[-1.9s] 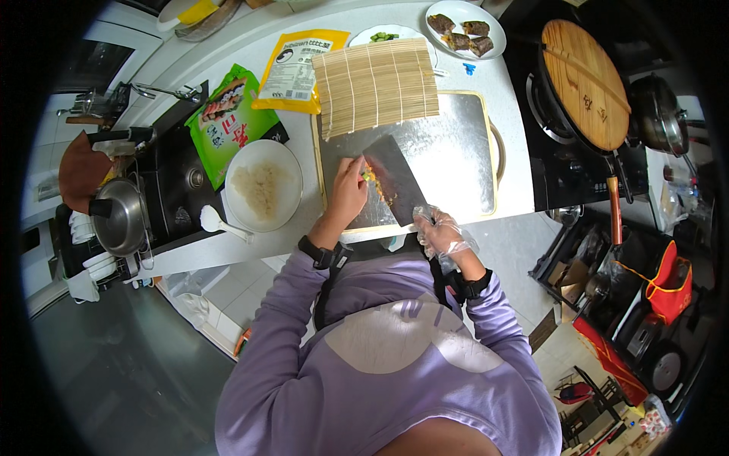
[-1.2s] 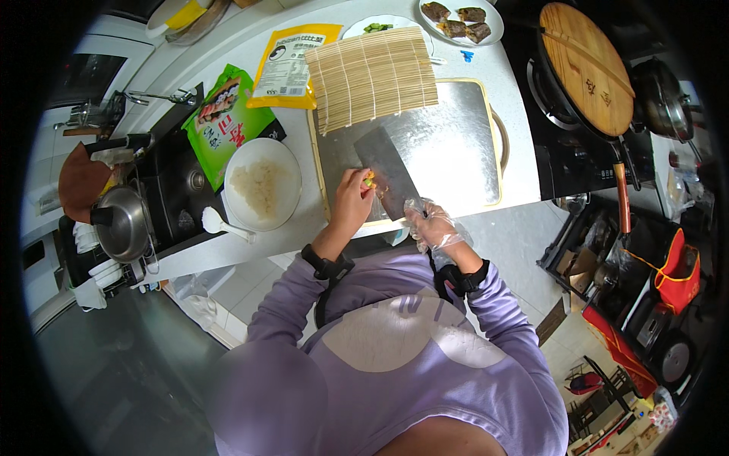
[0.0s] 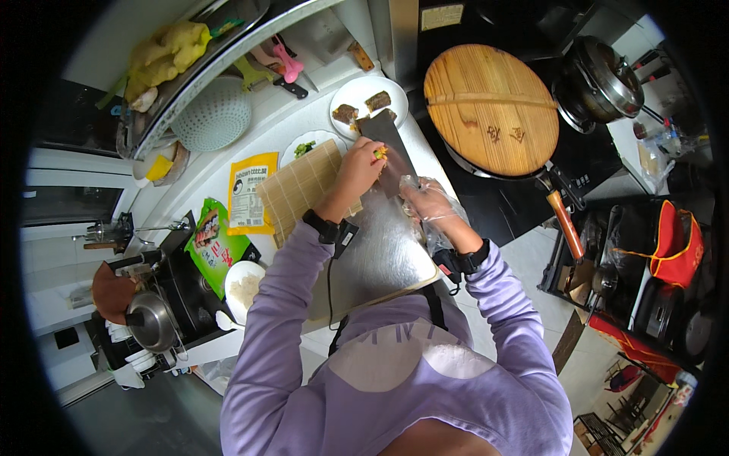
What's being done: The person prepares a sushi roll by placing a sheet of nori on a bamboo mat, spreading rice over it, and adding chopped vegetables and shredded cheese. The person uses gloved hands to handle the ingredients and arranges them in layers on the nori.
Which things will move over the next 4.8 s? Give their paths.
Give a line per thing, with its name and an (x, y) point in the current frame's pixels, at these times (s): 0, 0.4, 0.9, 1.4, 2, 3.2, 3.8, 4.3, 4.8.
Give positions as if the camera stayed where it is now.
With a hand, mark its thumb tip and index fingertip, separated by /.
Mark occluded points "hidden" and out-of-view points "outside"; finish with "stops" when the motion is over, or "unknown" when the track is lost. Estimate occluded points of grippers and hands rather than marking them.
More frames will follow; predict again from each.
steel cleaver with black handle: (391, 154) (368, 115) (369, 109) (377, 115) (413, 201) (440, 191) (435, 185) (425, 187) (425, 187)
small clump of sushi filling scraps: (380, 153) (359, 125) hidden hidden hidden hidden hidden hidden hidden
left hand: (383, 160)/(382, 144) (361, 130)/(360, 120) (361, 127)/(362, 119) (349, 136)/(347, 124) (295, 216)/(290, 209) (282, 244)/(279, 242) (277, 206)/(276, 206) (276, 232)/(275, 233) (289, 239)/(286, 242)
right hand: (401, 186)/(406, 199) (375, 146)/(381, 156) (380, 143)/(387, 153) (392, 150)/(395, 156) (439, 228)/(443, 236) (463, 207)/(462, 223) (451, 206)/(469, 212) (398, 193)/(405, 193) (365, 190)/(374, 190)

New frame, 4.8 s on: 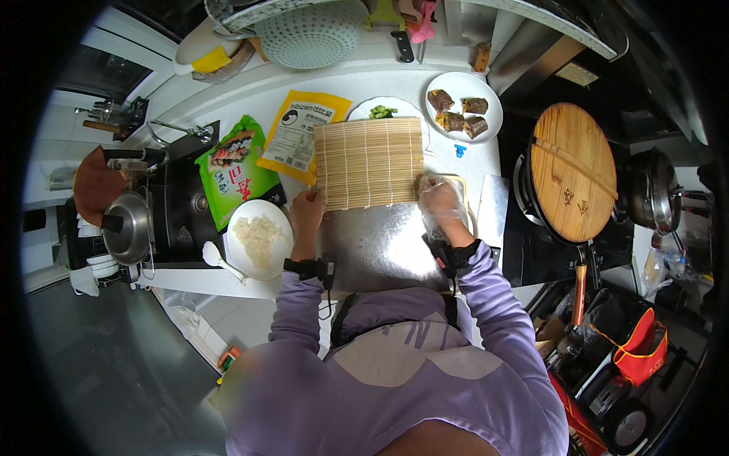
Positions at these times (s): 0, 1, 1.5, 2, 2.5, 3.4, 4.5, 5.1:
bamboo sushi mat: (369, 163) (377, 163) (374, 166) (375, 166) (372, 173) (400, 227) stops
left hand: (322, 195)/(315, 196) (384, 179)/(389, 165) (402, 173)/(409, 158) (333, 177)/(328, 171) (321, 195)/(318, 195) (345, 251)/(336, 250) (302, 198)/(298, 190) (282, 191)/(285, 186)
right hand: (421, 180)/(427, 183) (429, 205)/(429, 203) (428, 204)/(427, 205) (436, 194)/(435, 195) (426, 184)/(429, 184) (444, 238)/(450, 245) (468, 241)/(467, 243) (485, 252)/(482, 253)

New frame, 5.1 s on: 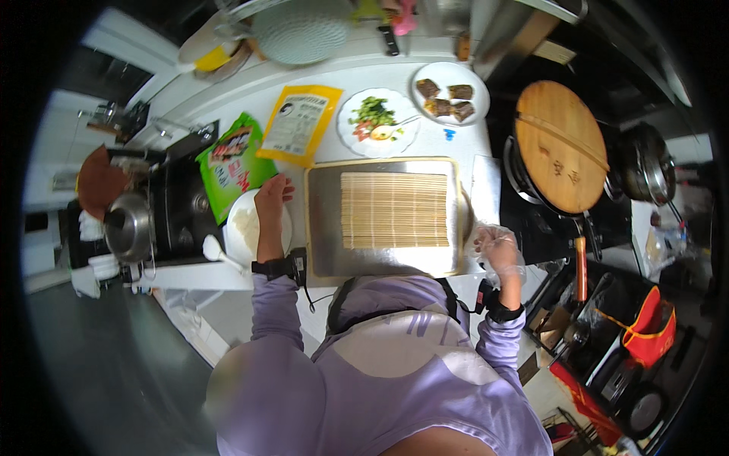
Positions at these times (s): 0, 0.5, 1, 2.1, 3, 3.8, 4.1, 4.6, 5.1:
green nori package: (237, 165) (237, 165) (237, 165) (239, 163) (345, 182) (411, 223) (404, 225) (417, 214) (405, 210)
dark brown nori sheet: hidden hidden hidden hidden hidden hidden (392, 243) (399, 231) (405, 220)
left hand: (280, 180)/(283, 176) (223, 235)/(222, 232) (218, 198)/(210, 200) (217, 184)/(219, 188) (291, 198)/(294, 189) (391, 268)/(384, 247) (363, 235)/(362, 227) (403, 242)/(414, 235) (399, 241)/(392, 225)
right hand: (482, 231)/(479, 234) (456, 224)/(451, 228) (475, 265)/(470, 268) (471, 250)/(470, 254) (417, 247)/(420, 236) (418, 260)/(418, 266) (423, 264)/(431, 271) (428, 240)/(444, 239) (419, 246)/(419, 231)

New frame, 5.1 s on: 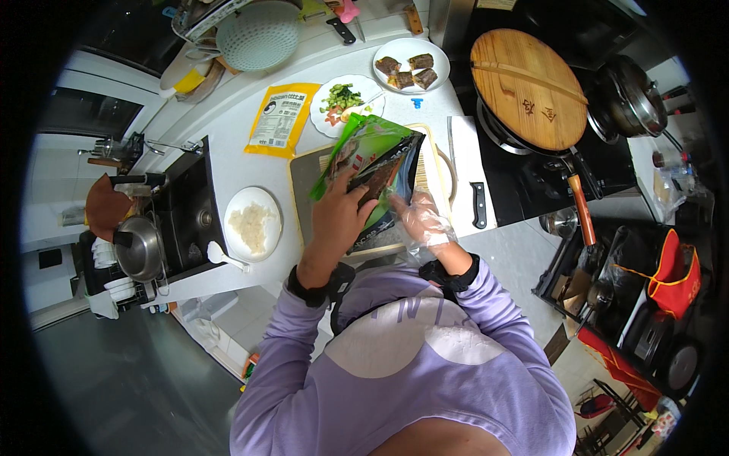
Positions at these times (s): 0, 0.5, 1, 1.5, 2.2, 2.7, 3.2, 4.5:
green nori package: (370, 171) (369, 172) (369, 166) (366, 161) (394, 158) (404, 161) (430, 160) (289, 136)
dark brown nori sheet: (378, 185) (373, 188) (375, 181) (393, 175) (430, 200) (459, 216) (472, 231) (524, 220)
left hand: (373, 204)/(364, 190) (364, 205)/(360, 187) (360, 194)/(359, 187) (381, 203)/(380, 195) (396, 200)/(411, 181) (415, 202)/(428, 182) (421, 212)/(431, 191) (246, 169)/(250, 134)
right hand: (399, 209)/(397, 195) (400, 207)/(397, 195) (397, 188)/(413, 182) (387, 187)/(395, 196) (441, 208)/(447, 210) (479, 215)/(482, 233) (516, 223)/(517, 234) (571, 263)/(573, 258)

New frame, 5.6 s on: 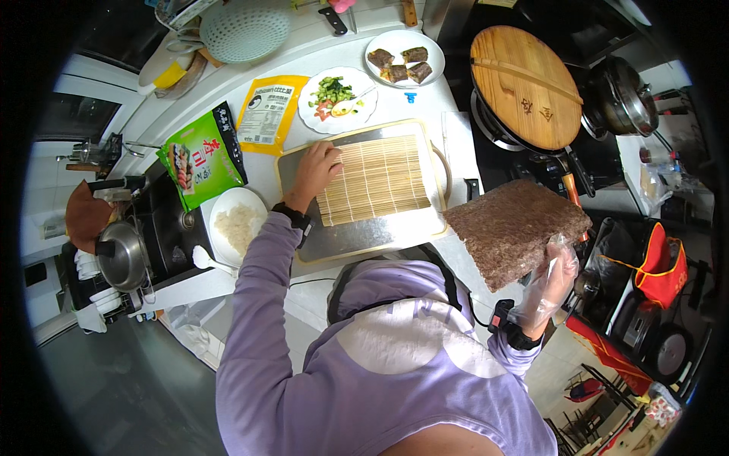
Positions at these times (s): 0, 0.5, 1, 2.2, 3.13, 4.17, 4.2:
dark brown nori sheet: (515, 230) (512, 227) (514, 222) (518, 232) (523, 228) (427, 175) (415, 171)
left hand: (340, 167)/(339, 153) (327, 136)/(326, 128) (331, 214)/(321, 199) (368, 167)/(365, 168) (398, 172)/(397, 171) (318, 141)/(315, 139) (314, 143)/(311, 141)
right hand: (556, 250)/(549, 248) (549, 245)/(547, 259) (561, 238)/(551, 232) (557, 251)/(549, 246) (558, 249)/(550, 256) (444, 184)/(444, 195) (432, 181)/(429, 190)

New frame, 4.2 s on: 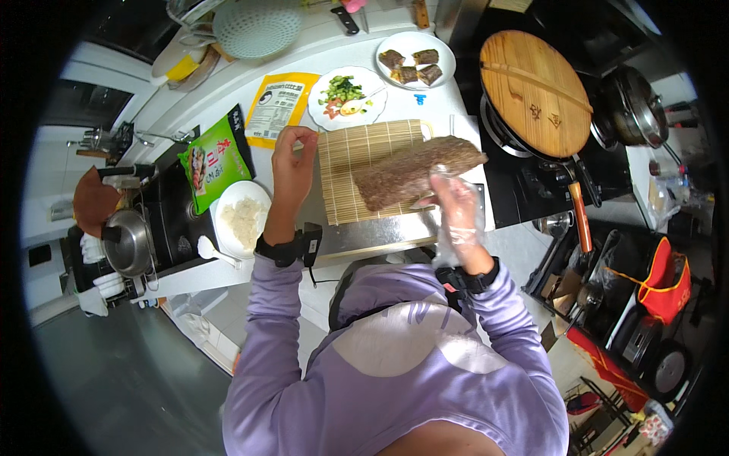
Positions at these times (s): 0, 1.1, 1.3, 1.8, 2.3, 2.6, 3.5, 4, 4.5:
bamboo sushi mat: (362, 160) (362, 160) (369, 172) (370, 172) (370, 176) (371, 184) stops
dark brown nori sheet: (418, 172) (372, 169) (368, 174) (368, 174) (368, 174) (368, 174) (369, 178) stops
left hand: (321, 140)/(317, 138) (334, 205)/(327, 198) (324, 206)/(320, 202) (312, 215)/(315, 205) (308, 217)/(314, 208) (320, 224)/(321, 217) unknown
right hand: (435, 183)/(432, 191) (423, 198)/(429, 202) (423, 199)/(427, 198) (424, 200)/(429, 198) (424, 209)/(432, 201) (419, 216)/(427, 224) (419, 181)/(426, 184) (425, 180)/(429, 181) (426, 189)/(429, 188)

